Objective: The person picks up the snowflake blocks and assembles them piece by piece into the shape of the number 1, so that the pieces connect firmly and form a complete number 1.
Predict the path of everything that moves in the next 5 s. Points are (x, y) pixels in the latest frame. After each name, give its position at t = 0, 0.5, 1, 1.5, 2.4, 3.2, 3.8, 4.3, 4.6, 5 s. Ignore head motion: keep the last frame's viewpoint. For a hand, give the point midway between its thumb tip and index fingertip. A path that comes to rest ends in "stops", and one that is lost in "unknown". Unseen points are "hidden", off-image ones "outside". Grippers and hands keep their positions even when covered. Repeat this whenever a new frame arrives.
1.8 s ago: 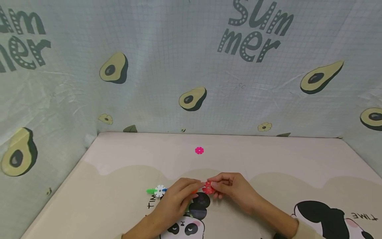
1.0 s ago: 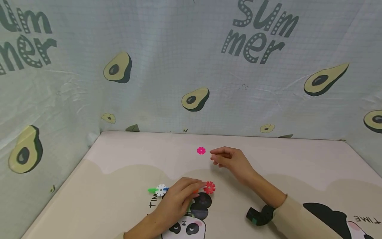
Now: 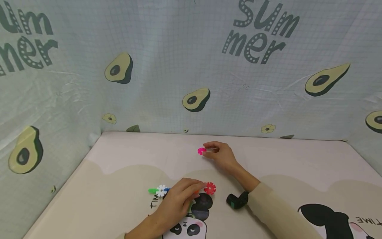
pink snowflake block: (202, 151) (202, 151) (202, 151) (202, 151) (200, 150) (200, 152) (202, 152) (201, 158) (207, 164) (217, 175)
right hand: (201, 150) (200, 150) (201, 150) (200, 151) (198, 150) (197, 152) (199, 152) (199, 158) (204, 164) (214, 175)

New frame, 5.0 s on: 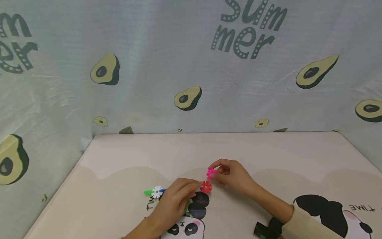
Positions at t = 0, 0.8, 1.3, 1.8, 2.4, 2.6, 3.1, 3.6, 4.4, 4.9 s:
pink snowflake block: (211, 174) (216, 191) (216, 190) (218, 187) (217, 188) (217, 189) (215, 192) (216, 192) (220, 183) (222, 180)
left hand: (196, 188) (197, 189) (198, 189) (198, 189) (198, 190) (198, 191) (198, 191) (199, 194) (189, 181) (181, 186)
right hand: (209, 174) (213, 190) (213, 187) (216, 185) (213, 189) (213, 190) (215, 195) (214, 195) (218, 185) (219, 181)

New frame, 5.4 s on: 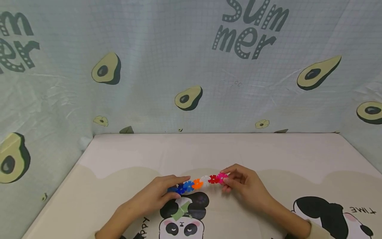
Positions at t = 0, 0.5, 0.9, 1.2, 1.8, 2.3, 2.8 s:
pink snowflake block: (222, 178) (220, 161) (217, 151) (214, 145) (208, 145) (207, 148) (207, 150)
multicolored chain of snowflake blocks: (184, 189) (192, 186) (197, 182) (200, 178) (211, 178) stops
left hand: (183, 187) (193, 187) (198, 183) (202, 178) (211, 176) stops
right hand: (220, 178) (219, 159) (215, 150) (212, 144) (204, 145) (204, 149) (203, 151)

